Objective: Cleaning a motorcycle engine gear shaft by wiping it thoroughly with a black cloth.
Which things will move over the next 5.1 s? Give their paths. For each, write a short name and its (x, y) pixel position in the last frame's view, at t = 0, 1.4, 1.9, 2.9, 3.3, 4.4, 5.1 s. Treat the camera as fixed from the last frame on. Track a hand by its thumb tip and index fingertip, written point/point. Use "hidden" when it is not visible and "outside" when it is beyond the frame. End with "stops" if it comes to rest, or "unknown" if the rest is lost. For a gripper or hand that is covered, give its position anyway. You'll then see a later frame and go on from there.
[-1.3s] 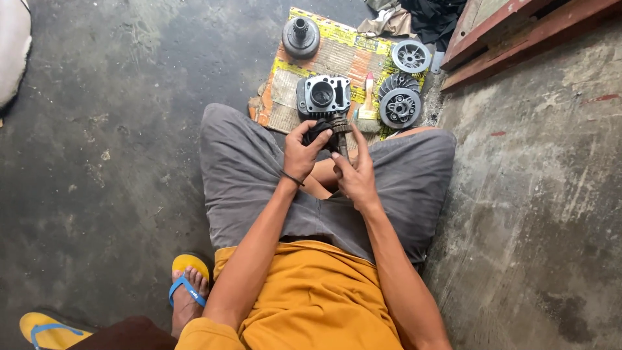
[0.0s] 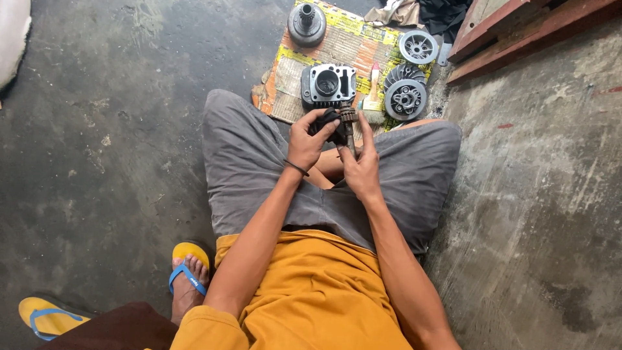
left hand: (338, 124)/(336, 113) (339, 125)/(336, 113) (334, 121)/(330, 117) (332, 117)/(334, 117) (337, 121)/(334, 117) (326, 105)/(323, 113) (339, 127)/(332, 108)

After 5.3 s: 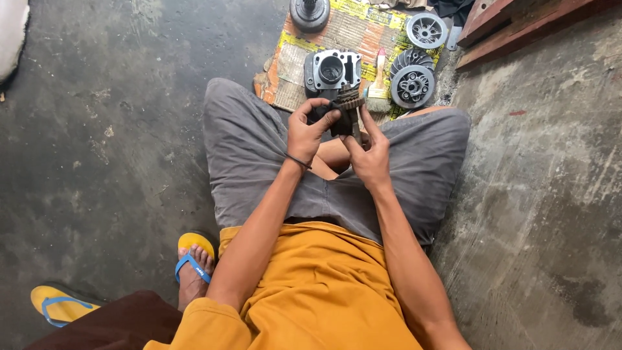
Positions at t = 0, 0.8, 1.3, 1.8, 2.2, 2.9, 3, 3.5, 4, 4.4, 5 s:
metal gear shaft: (354, 122) (355, 124) (332, 124) (326, 144) (326, 137) (340, 139) (339, 139) (340, 142) (337, 140) stops
black cloth: (332, 117) (340, 127) (341, 121) (357, 134) (357, 133) (351, 137) (349, 137) (352, 138) (346, 135) stops
left hand: (341, 114)/(332, 103) (338, 105)/(352, 104) (313, 95)/(331, 95) (306, 100)/(327, 114) (314, 99)/(333, 113) (337, 105)/(335, 117) (336, 104)/(334, 118) (340, 107)/(338, 121) (339, 107)/(336, 118) (329, 106)/(328, 121) (335, 108)/(333, 118)
right hand: (346, 138)/(363, 104) (340, 139)/(348, 114) (355, 125)/(355, 124) (377, 117)/(380, 119) (373, 117)/(375, 123) (354, 128)/(353, 119) (351, 128)/(354, 118) (354, 120)/(360, 116) (354, 115)/(357, 114) (345, 122)/(349, 119) (349, 120)/(352, 117)

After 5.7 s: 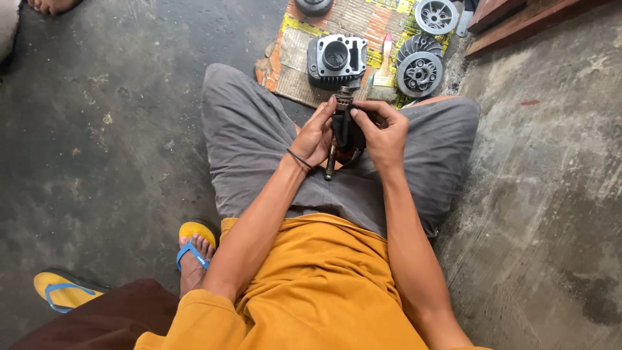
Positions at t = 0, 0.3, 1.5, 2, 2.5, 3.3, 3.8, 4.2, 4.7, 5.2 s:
right hand: (351, 113)/(355, 103) (348, 115)/(354, 109) (347, 112)/(350, 109) (352, 110)/(353, 106) (345, 114)/(348, 109) (348, 114)/(353, 109) (347, 109)/(352, 107) (349, 107)/(352, 105) (356, 101)/(357, 98) (347, 112)/(351, 104)

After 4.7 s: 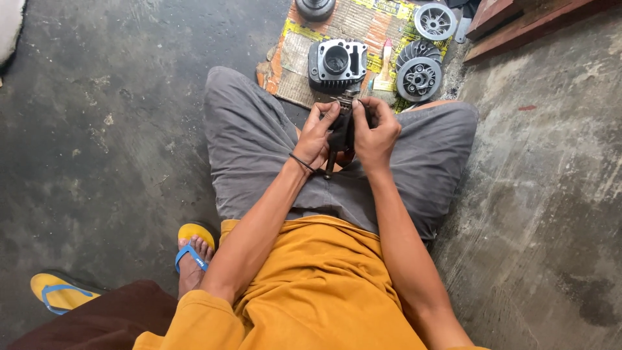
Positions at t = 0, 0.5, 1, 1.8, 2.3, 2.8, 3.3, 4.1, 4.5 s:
right hand: (356, 104)/(358, 101) (348, 115)/(351, 107) (344, 119)/(346, 111) (351, 110)/(349, 107) (357, 103)/(358, 100) (346, 120)/(344, 112) (344, 114)/(346, 109) (349, 110)/(350, 107) (344, 114)/(347, 111)

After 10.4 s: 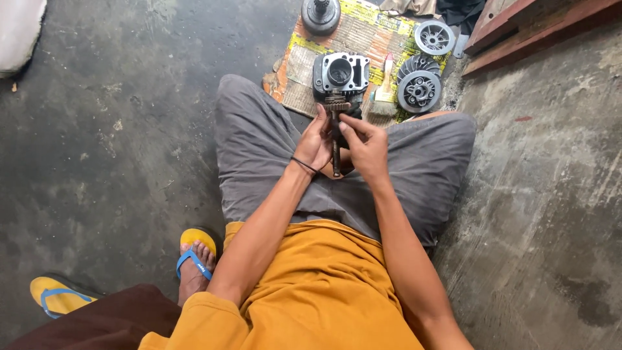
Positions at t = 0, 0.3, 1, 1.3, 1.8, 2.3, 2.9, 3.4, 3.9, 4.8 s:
metal gear shaft: (336, 133) (324, 126) (326, 112) (333, 111) (334, 108) (333, 106) (326, 106) (326, 104) (321, 111) (326, 132)
black cloth: (345, 134) (338, 161) (351, 158) (358, 134) (361, 127) (365, 124) (358, 125) (362, 123) (355, 126) (364, 115)
left hand: (318, 103)/(336, 102) (300, 98)/(320, 98) (294, 94)/(307, 91) (296, 92)/(305, 94) (296, 92)/(304, 96) (297, 91)/(305, 94) (311, 100)/(301, 92) (317, 100)/(306, 87) (312, 99)/(302, 92) (320, 91)/(346, 102)
right hand: (342, 129)/(342, 117) (329, 150)/(336, 133) (355, 134)/(349, 134) (374, 122)/(365, 119) (376, 124)/(373, 118) (379, 123)/(378, 118) (367, 126)/(368, 117) (369, 125)/(370, 116) (355, 139)/(356, 128) (363, 117)/(361, 117)

